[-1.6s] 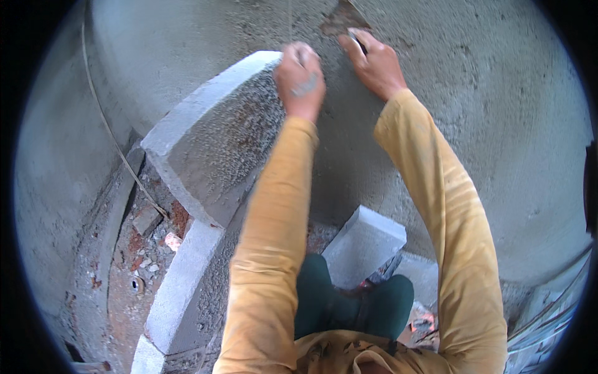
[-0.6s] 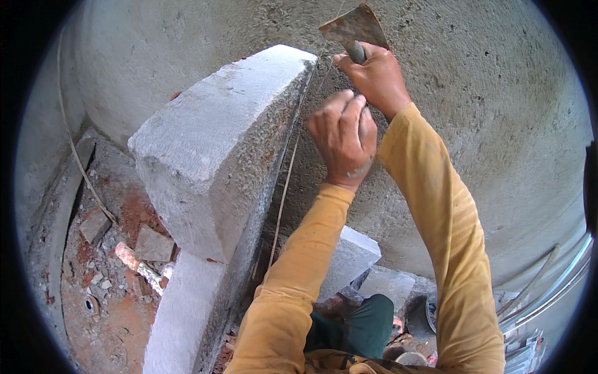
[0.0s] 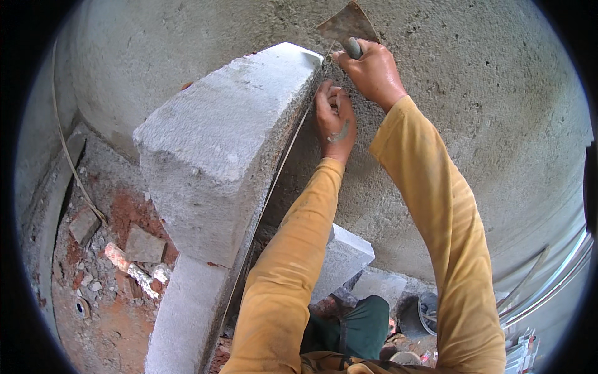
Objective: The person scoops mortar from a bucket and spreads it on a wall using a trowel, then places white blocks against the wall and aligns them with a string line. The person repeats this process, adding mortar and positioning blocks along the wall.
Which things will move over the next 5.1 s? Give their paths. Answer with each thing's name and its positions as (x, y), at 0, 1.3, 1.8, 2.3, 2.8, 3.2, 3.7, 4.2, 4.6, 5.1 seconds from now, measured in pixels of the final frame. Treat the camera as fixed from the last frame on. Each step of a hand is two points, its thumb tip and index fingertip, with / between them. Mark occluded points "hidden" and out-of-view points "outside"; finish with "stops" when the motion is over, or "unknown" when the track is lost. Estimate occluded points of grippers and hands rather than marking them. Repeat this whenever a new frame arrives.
metal hatchet with grey handle: (351, 37) (356, 36) (355, 37) (396, 65) (364, 64) (355, 58) (375, 88) (348, 63) (344, 67) (401, 265)
thin white string line: (283, 164) (280, 161) (265, 177) (261, 172) (263, 168) (259, 169) (274, 189) (274, 189) (274, 189) hidden
left hand: (343, 93)/(330, 81) (346, 68)/(330, 52) (334, 58)/(332, 51) (330, 55)/(326, 50) (329, 56)/(323, 49) (330, 58)/(323, 50) (336, 160)/(332, 140) (246, 235)/(195, 210) (243, 238)/(185, 216) (270, 346)/(220, 336)
right hand: (339, 56)/(346, 58) (338, 55)/(343, 56) (334, 55)/(343, 56) (376, 71)/(379, 75) (367, 75)/(363, 92) (363, 74)/(358, 89) (373, 102)/(366, 112) (348, 77)/(343, 86) (343, 85)/(339, 90) (401, 283)/(401, 282)

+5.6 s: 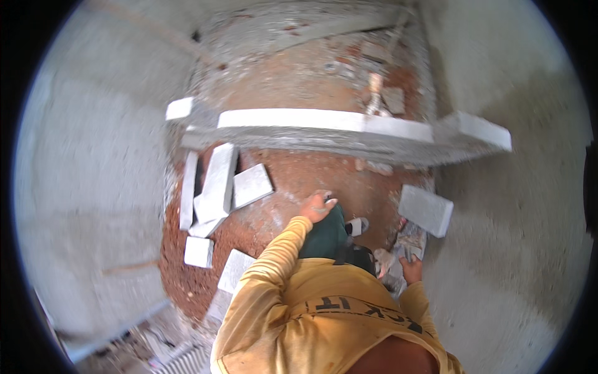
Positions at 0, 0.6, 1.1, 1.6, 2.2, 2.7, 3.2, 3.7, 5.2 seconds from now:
metal hatchet with grey handle: (409, 250) (324, 182) (250, 196) (248, 194) (273, 227) (298, 219) (296, 240) (262, 264) (247, 205)
left hand: (334, 202)/(327, 196) (237, 258)/(237, 260) (246, 261)/(248, 262) (228, 263)/(231, 265) (169, 258)/(171, 257) (173, 260)/(175, 262) (164, 220)/(164, 222) (185, 109)/(187, 105) (99, 149)/(98, 149)
right hand: (402, 257)/(404, 259) (325, 198)/(336, 196) (254, 203)/(252, 192) (244, 204)/(251, 192) (266, 239)/(277, 233) (288, 232)/(298, 230) (283, 247)/(292, 247) (248, 264)/(252, 269) (238, 215)/(241, 217)

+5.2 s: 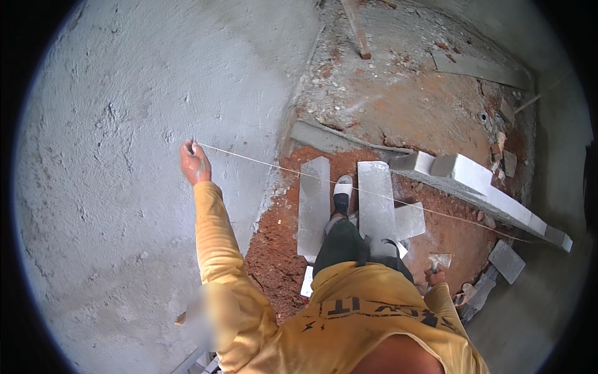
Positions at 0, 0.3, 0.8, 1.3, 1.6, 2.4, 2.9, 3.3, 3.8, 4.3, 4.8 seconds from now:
metal hatchet with grey handle: (438, 264) (436, 265) (422, 275) (401, 270) (397, 265) (447, 240) (493, 168) (494, 160) (525, 184) (459, 245) (414, 245)
thin white string line: (360, 190) (350, 166) (350, 158) (397, 185) (396, 189) (401, 199) (396, 192) (392, 192) (365, 182) (339, 169) (343, 177)
left hand: (194, 144)/(190, 142) (192, 130)/(189, 129) (208, 118)/(204, 119) (201, 115)/(197, 114) (199, 117)/(196, 116) (198, 119)/(194, 120) (200, 119)/(195, 119) (200, 119)/(196, 119) (218, 119)/(212, 114) (204, 119)/(202, 118) (200, 123)/(196, 121)
right hand: (426, 271)/(427, 272) (421, 275)/(424, 277) (407, 283)/(411, 284) (388, 276)/(400, 276) (384, 270)/(397, 268) (433, 233)/(436, 233) (476, 173)/(494, 186) (476, 169)/(497, 177) (511, 190)/(522, 195) (440, 247)/(445, 247) (401, 251)/(401, 253)

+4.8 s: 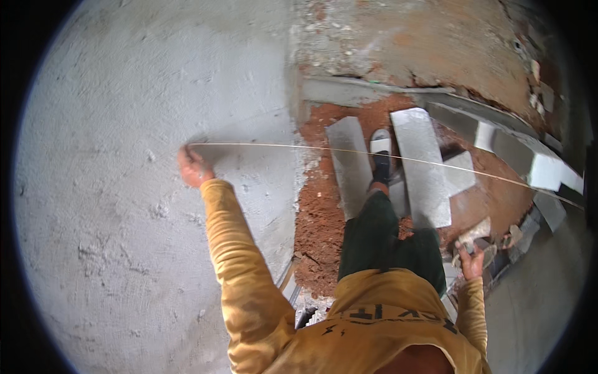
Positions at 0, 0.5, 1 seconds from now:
metal hatchet with grey handle: (472, 237) (456, 234) (469, 247)
thin white string line: (383, 155) (433, 162) (423, 170)
left hand: (189, 152)/(183, 151) (180, 149)/(175, 145) (211, 133)/(207, 127)
right hand: (459, 245)/(459, 244) (444, 246)/(454, 240) (455, 255)/(458, 251)

